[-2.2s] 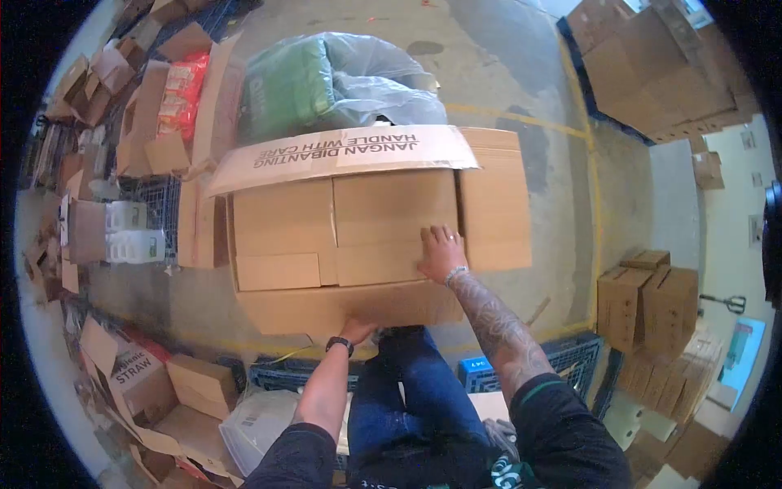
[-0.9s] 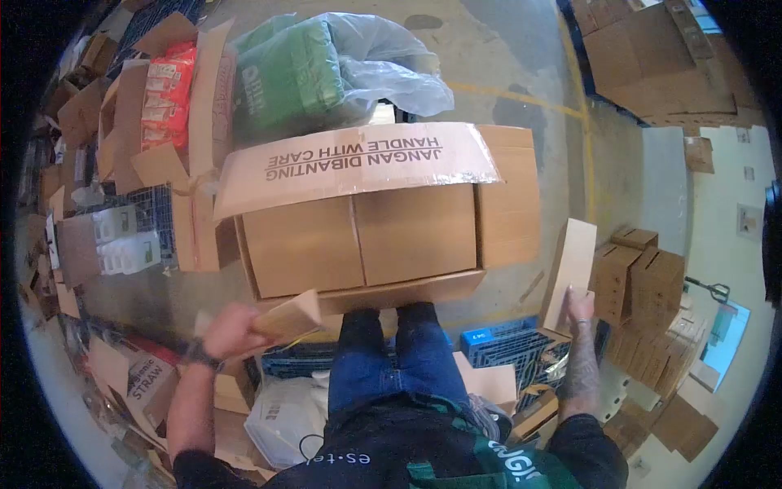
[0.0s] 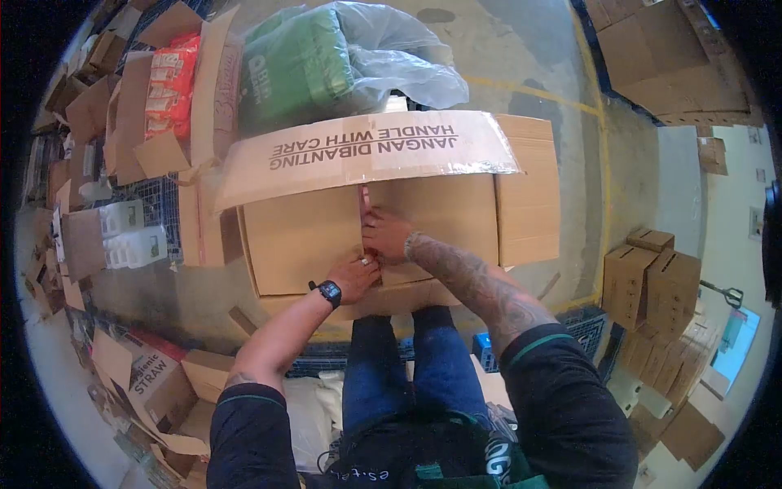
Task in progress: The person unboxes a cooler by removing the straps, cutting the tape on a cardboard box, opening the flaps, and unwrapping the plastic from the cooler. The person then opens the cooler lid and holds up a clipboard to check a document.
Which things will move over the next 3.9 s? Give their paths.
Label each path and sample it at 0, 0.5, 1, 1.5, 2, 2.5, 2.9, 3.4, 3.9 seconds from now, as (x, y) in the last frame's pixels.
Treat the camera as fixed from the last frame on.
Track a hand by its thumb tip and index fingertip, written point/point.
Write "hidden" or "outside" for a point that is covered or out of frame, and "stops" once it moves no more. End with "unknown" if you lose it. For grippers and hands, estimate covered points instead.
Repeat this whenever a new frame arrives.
large folded cardboard sheet: (434, 226) (431, 204) (470, 194) (431, 210) (420, 215) (446, 221) (496, 231) (571, 209) (629, 323)
large folded cardboard sheet: (303, 238) (284, 229) (275, 225) (300, 214) stops
narrow cardboard strip: hidden (445, 127) (467, 115) (442, 139) (422, 146) (469, 126) (525, 119) (737, 285) (549, 114)
narrow cardboard strip: hidden (274, 148) (267, 144) (321, 142) (321, 142) hidden hidden hidden hidden
left hand: (371, 290)/(373, 274) (346, 322)/(334, 312) (343, 343)/(323, 329) (381, 212)/(378, 219) (370, 207)/(365, 216) (375, 243)/(389, 250) (443, 298)/(440, 304) (717, 390)/(707, 385) (519, 323)/(511, 313)
right hand: (378, 256)/(370, 241) (396, 275)/(402, 264) (462, 286)/(475, 277) (464, 211)/(477, 195) (472, 184)/(494, 195) (523, 212)/(542, 213) (539, 247)/(545, 232) (603, 381)/(626, 353) (623, 394)/(628, 389)

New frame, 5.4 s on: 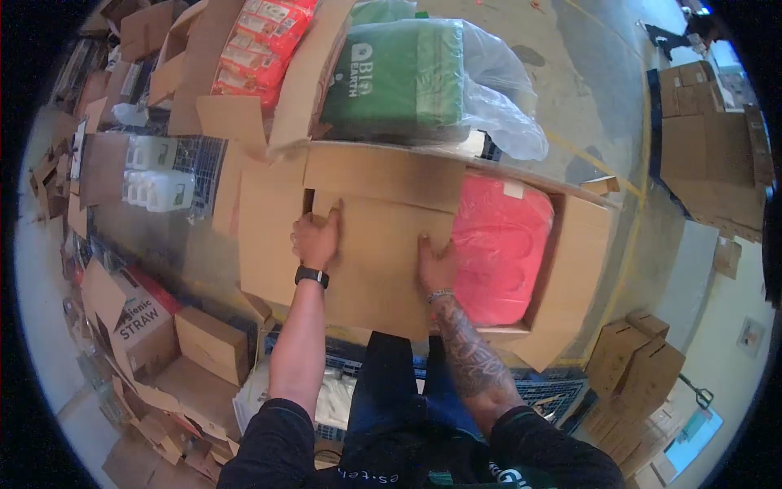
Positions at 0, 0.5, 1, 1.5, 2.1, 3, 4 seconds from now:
large printed cardboard box: (422, 244) (422, 244) (422, 244) (422, 244) (422, 244) (439, 248) (471, 294)
red cooler with white interior: (495, 251) (495, 251) (495, 251) (495, 251) (495, 251) (454, 275) (490, 296)
clear plastic cooler wrap: (495, 251) (495, 251) (495, 251) (495, 251) (495, 251) (454, 275) (483, 301)
large folded cardboard sheet: (379, 263) (378, 271) (393, 339) (556, 321) (626, 467) (575, 336) (575, 336)
narrow cardboard strip: (385, 175) (389, 180) (498, 196) hidden (694, 390) (578, 363) hidden
left hand: (338, 209)/(308, 217) (306, 183)/(299, 185) (348, 243)/(329, 210) unknown
right hand: (427, 237)/(439, 234) (435, 250)/(437, 247) (434, 344)/(436, 328) unknown

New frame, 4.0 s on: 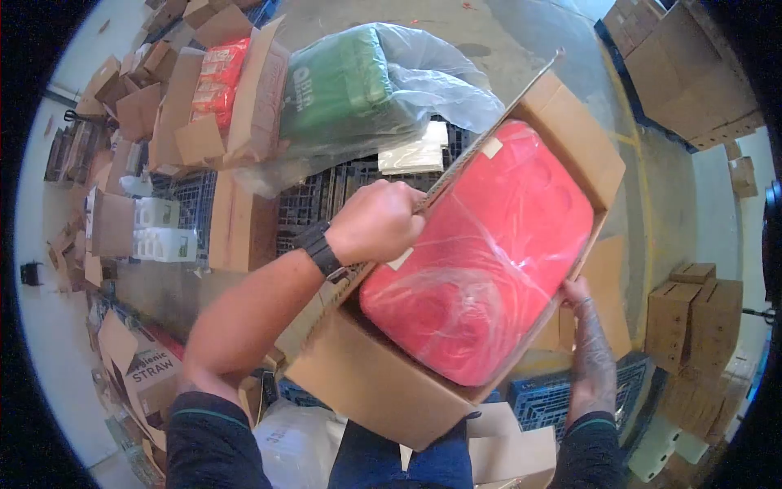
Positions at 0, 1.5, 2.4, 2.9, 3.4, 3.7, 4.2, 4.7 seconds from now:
large printed cardboard box: (464, 269) (390, 277) (417, 251) (415, 231) (413, 229) (413, 223) (413, 231) (413, 231)
red cooler with white interior: (477, 254) (390, 252) (415, 247) (411, 221) stops
clear plastic cooler wrap: (470, 263) (387, 249) (425, 239) (432, 209) (412, 214) (395, 207) (371, 206) (383, 208)
left hand: (413, 217)/(412, 213) (471, 438)/(476, 431) (406, 318)/(427, 302) (305, 293)/(324, 284) (312, 297)/(328, 303) (310, 301)/(287, 314) (322, 301)/(322, 291) (317, 282)/(318, 276)
right hand: (560, 280)/(559, 278) (387, 160)/(374, 151) (527, 292)/(516, 295) (533, 284)/(513, 288) (531, 283)/(527, 297) (424, 294)/(438, 269) (368, 298)/(374, 295) (361, 293)/(370, 285)

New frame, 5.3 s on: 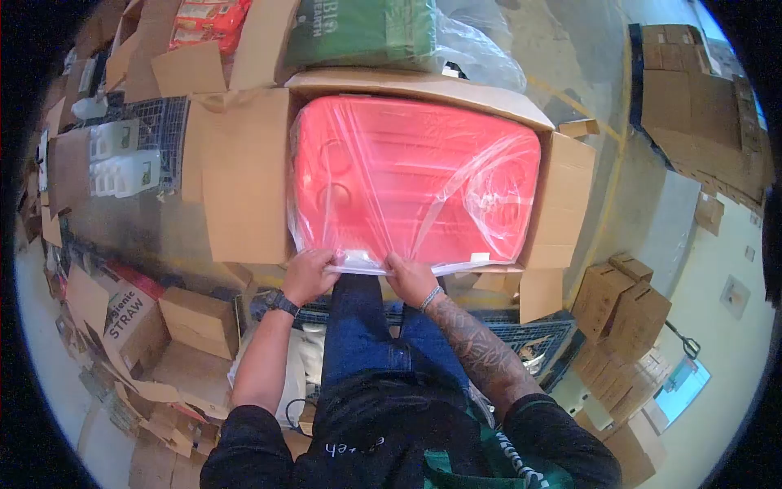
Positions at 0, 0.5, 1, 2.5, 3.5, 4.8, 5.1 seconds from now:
clear plastic cooler wrap: (413, 186) (413, 180) (399, 176) (439, 185) (450, 188) (430, 118) (430, 118)
left hand: (337, 270)/(336, 259) (310, 186)/(293, 175) (298, 184)/(296, 178) (319, 197)/(299, 184) (458, 216)/(458, 180) outside (396, 236)/(390, 237)
right hand: (388, 274)/(391, 265) (367, 278)/(364, 252) (324, 255)/(320, 238) (571, 247)/(575, 241) (539, 261)/(542, 260) (569, 283)/(572, 281) (479, 255)/(476, 252)

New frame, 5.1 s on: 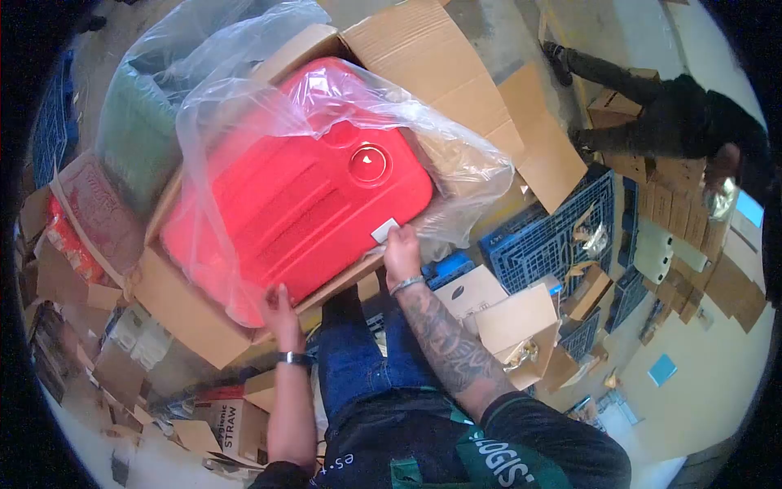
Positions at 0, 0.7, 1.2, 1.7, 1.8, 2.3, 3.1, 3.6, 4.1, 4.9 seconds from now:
left hand: (281, 282)/(283, 283) (316, 294)/(313, 308) (334, 286)/(297, 251) (334, 278)/(301, 234) unknown
right hand: (388, 224)/(390, 218) (388, 210)/(390, 205) (423, 202)/(403, 190) (381, 213)/(389, 208) (381, 220)/(395, 215) (350, 239)/(356, 228) (318, 320)/(307, 311) (322, 315)/(306, 303) (306, 280)/(274, 275) (308, 288)/(273, 278)

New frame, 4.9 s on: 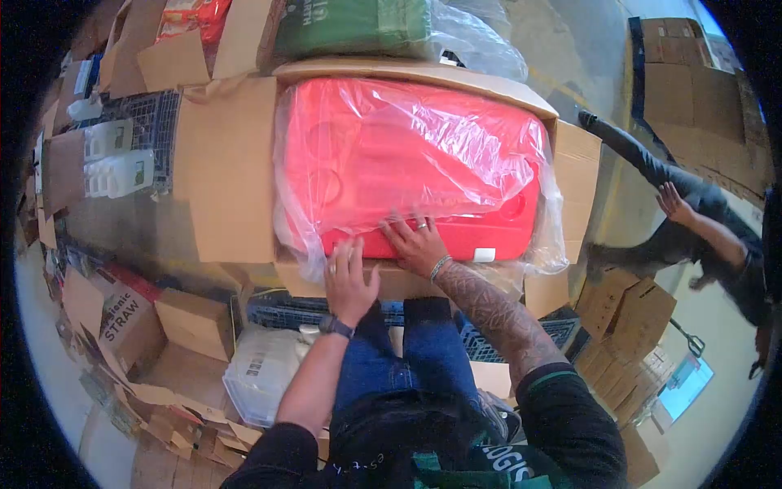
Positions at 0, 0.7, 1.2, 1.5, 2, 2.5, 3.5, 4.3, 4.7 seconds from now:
red cooler with white interior: (411, 171) (411, 171) (411, 171) (411, 171) (414, 171) (423, 185) (400, 180) (413, 158) (408, 161)
left hand: (372, 273)/(354, 248) (354, 268)/(340, 256) (295, 216)/(304, 213) (303, 213)/(312, 216) (323, 221)/(306, 221) (290, 226)/(297, 220) (331, 241)/(307, 213) (324, 247)/(306, 225) (315, 238)/(279, 226)
right hand: (398, 253)/(382, 221) (402, 261)/(383, 223) (396, 245)/(386, 221) (413, 252)/(419, 224) (476, 267)/(491, 252) (479, 280)/(488, 269) (467, 167)/(519, 124) outside (516, 18)/(556, 10)

